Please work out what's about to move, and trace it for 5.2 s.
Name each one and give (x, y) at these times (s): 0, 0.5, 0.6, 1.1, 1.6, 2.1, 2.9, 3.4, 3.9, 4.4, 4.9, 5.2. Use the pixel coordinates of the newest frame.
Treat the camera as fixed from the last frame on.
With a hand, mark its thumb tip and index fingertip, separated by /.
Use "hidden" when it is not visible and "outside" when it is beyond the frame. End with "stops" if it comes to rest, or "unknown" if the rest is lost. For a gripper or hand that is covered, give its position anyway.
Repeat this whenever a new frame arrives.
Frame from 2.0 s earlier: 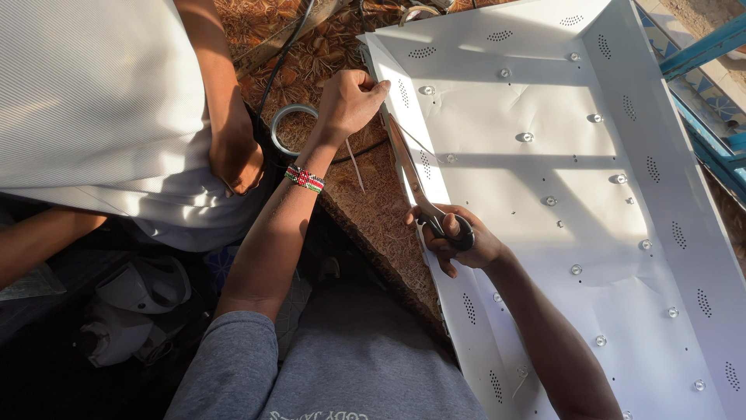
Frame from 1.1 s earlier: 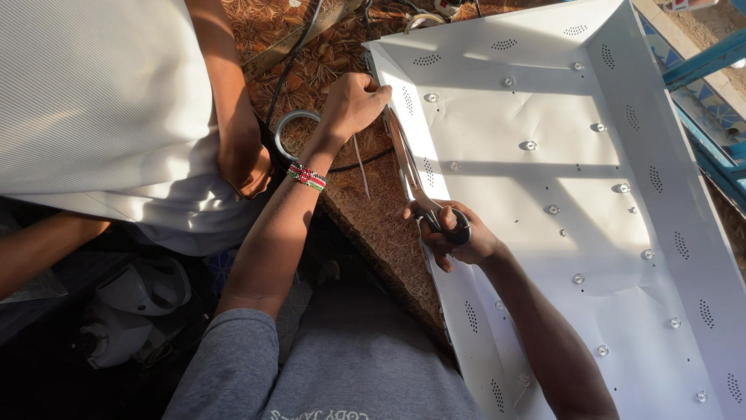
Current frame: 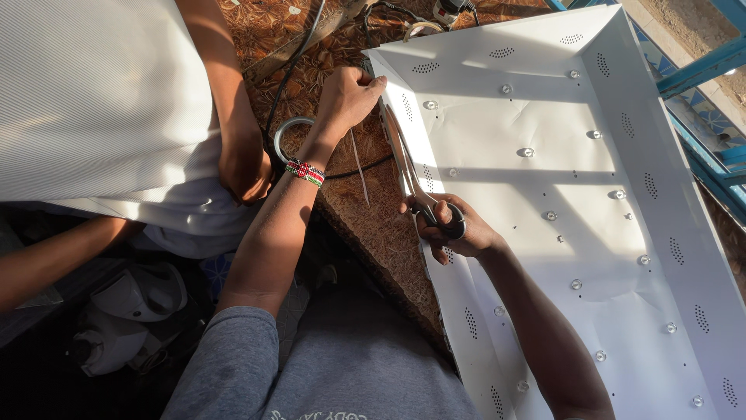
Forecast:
black-handled metal scissors: (417, 190) (415, 175) (414, 174) (415, 175) (413, 164) (414, 160) (403, 148) (399, 146) (396, 138) (397, 136) (390, 124) (380, 135)
left hand: (385, 80)/(376, 98) (383, 72)/(373, 94) (383, 72)/(374, 92) (379, 69)/(371, 90) (379, 62)/(365, 86) (377, 61)/(372, 79) (371, 53)/(361, 71) (372, 49)/(361, 70) (355, 55)/(351, 61) (356, 126)/(361, 140) (357, 172)/(356, 182) (350, 169)/(351, 181)
right hand: (444, 209)/(401, 214) (444, 190)/(397, 198) (443, 189)/(398, 198) (437, 192)/(401, 200) (437, 176)/(396, 189) (437, 168)/(402, 190) (421, 155)/(382, 171) (419, 151)/(380, 168) (416, 135)/(373, 159) (410, 122)/(395, 164) (409, 102)/(394, 153) (395, 127)/(381, 164)

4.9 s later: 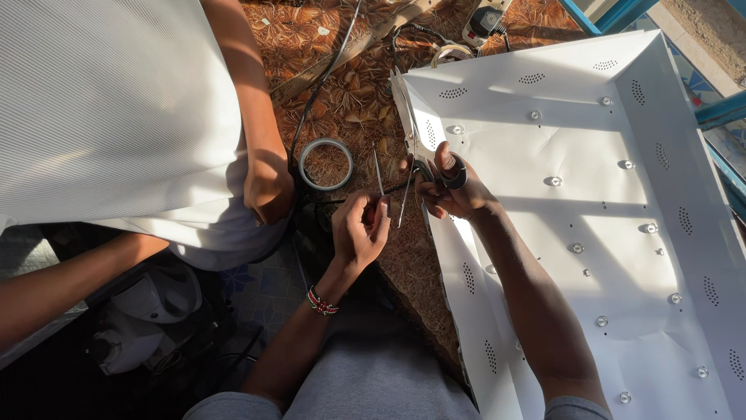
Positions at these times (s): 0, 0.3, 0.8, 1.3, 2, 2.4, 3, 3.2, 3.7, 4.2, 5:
black-handled metal scissors: (422, 154) (411, 164) (518, 274) (535, 373) outside outside outside outside outside outside (504, 412)
white perforated backlight reflector sheet: (590, 274) (590, 274) (590, 274) (599, 286) (527, 304) (606, 314) (606, 314) (606, 314) (606, 314) (599, 313) (605, 311)
left hand: (384, 197)/(383, 207) (377, 196)/(377, 207) (414, 176)/(401, 175) (430, 158)/(409, 152) (455, 279)/(438, 283) (458, 370)/(457, 359) outside outside (453, 315)/(437, 316) (461, 285)/(445, 294) (463, 279)/(444, 298)
right hand: (444, 133)/(424, 182) (428, 159)/(411, 193) (495, 324)/(503, 257) outside/(521, 352) outside outside outside outside outside outside outside

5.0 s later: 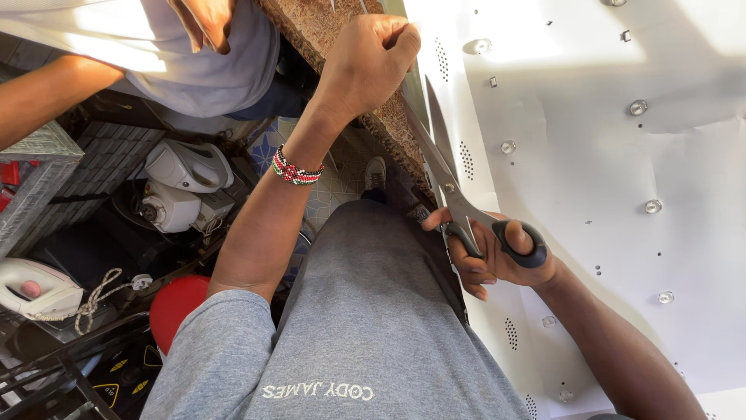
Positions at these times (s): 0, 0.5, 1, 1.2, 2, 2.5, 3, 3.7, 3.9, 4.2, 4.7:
black-handled metal scissors: (455, 196) (455, 180) (465, 172) (463, 170) (460, 173) (456, 172) (453, 173) (447, 165) (446, 168) (440, 160) (445, 160)
white perforated backlight reflector sheet: (627, 56) (628, 55) (631, 50) (633, 47) (632, 44) (632, 43) (635, 41) (635, 40) (630, 40) (633, 42) (636, 38)
left hand: (411, 35)/(382, 62) (410, 36)/(393, 68) (418, 37)/(407, 68) (420, 33)/(408, 66) (405, 34)/(389, 68) (405, 27)/(379, 49) (403, 12)/(380, 42) (393, 4)/(376, 29) (388, 11)/(390, 22) (392, 11)/(391, 29) (396, 7)/(392, 25)
right hand: (517, 230)/(428, 225) (517, 211)/(428, 211) (539, 204)/(440, 210) (532, 207)/(447, 216) (509, 215)/(445, 216) (503, 211)/(436, 213) (496, 216)/(445, 216) (487, 208)/(438, 210) (486, 203)/(435, 202) (485, 199)/(429, 202) (488, 193)/(425, 194)

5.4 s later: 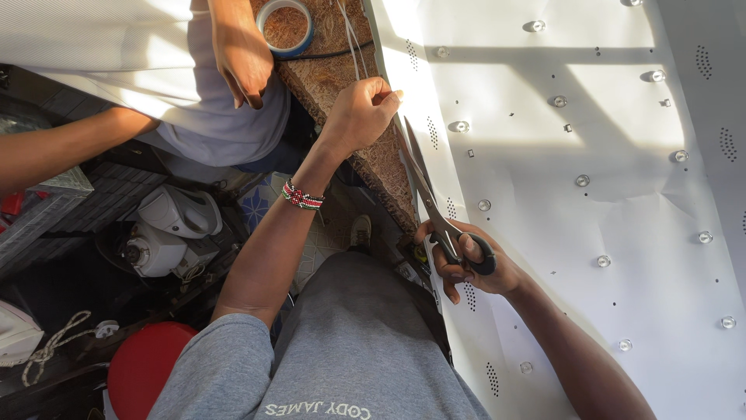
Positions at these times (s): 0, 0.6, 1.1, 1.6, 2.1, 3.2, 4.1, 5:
black-handled metal scissors: (432, 208) (432, 209) (430, 200) (425, 195) (425, 193) (419, 186) (423, 163) (424, 185)
left hand: (397, 99)/(393, 112) (396, 86)/(384, 107) (395, 87)/(381, 106) (394, 86)/(375, 102) (391, 77)/(383, 96) (385, 81)/(375, 95) (388, 52)/(375, 74) (384, 56)/(375, 73)
right hand: (467, 238)/(417, 239) (461, 244)/(421, 245) (459, 225)/(418, 232) (457, 222)/(413, 225) (457, 220)/(411, 223) (442, 214)/(407, 215) (444, 195)/(405, 192) (461, 210)/(407, 214)

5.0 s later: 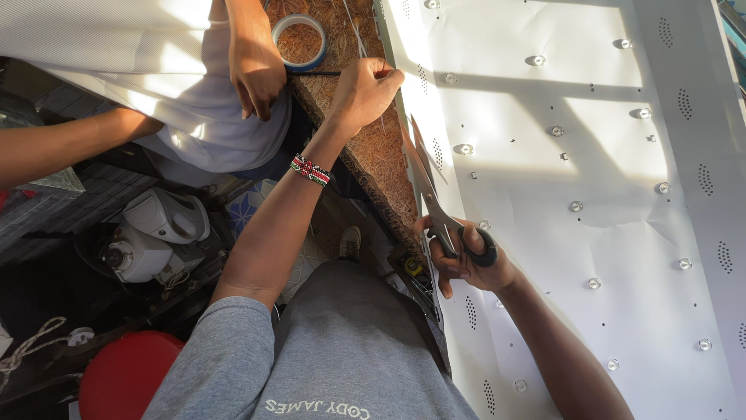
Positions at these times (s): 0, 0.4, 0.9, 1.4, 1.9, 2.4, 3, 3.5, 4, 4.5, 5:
black-handled metal scissors: (434, 204) (428, 175) (426, 173) (425, 173) (419, 181) (391, 281) (419, 288) (436, 318) (457, 263) (423, 186) (425, 181)
left hand: (398, 78)/(389, 93) (397, 77)/(381, 91) (399, 67)/(393, 85) (397, 56)/(386, 77) (396, 57)/(383, 75) (401, 99)/(383, 115) (414, 132)/(376, 142) (421, 159)/(384, 164) (400, 79)/(392, 93) (407, 75)/(389, 95) (408, 68)/(385, 85)
right hand: (471, 231)/(414, 231) (465, 192)/(410, 201) (458, 195)/(412, 202) (456, 196)/(415, 204) (439, 211)/(409, 209) (402, 345)/(430, 307) (460, 349)/(450, 304) (430, 387)/(430, 331) (469, 325)/(427, 281) (460, 204)/(403, 214) (468, 203)/(408, 213)

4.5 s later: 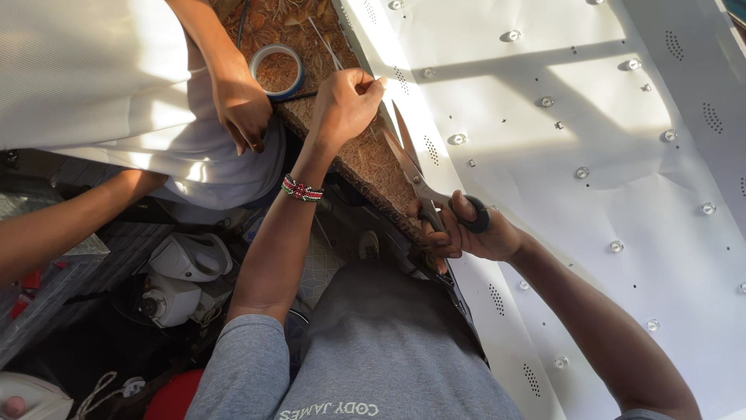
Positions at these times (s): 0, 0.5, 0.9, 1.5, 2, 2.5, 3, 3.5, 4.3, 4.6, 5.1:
black-handled metal scissors: (421, 186) (422, 181) (420, 166) (418, 162) (420, 157) (417, 157) (415, 158) stops
left hand: (384, 81)/(371, 103) (385, 74)/(365, 95) (379, 75)/(359, 93) (376, 63)/(365, 84) (378, 80)/(382, 101) (370, 75)/(358, 96) (374, 60)/(356, 78) (367, 54)/(356, 71) stops
right hand: (459, 196)/(408, 216) (467, 193)/(412, 214) (453, 179)/(410, 193) (459, 174)/(409, 194) (458, 166)/(412, 181) (454, 173)/(414, 188) (452, 177)/(413, 192) (451, 171)/(412, 189) (447, 171)/(411, 186) stops

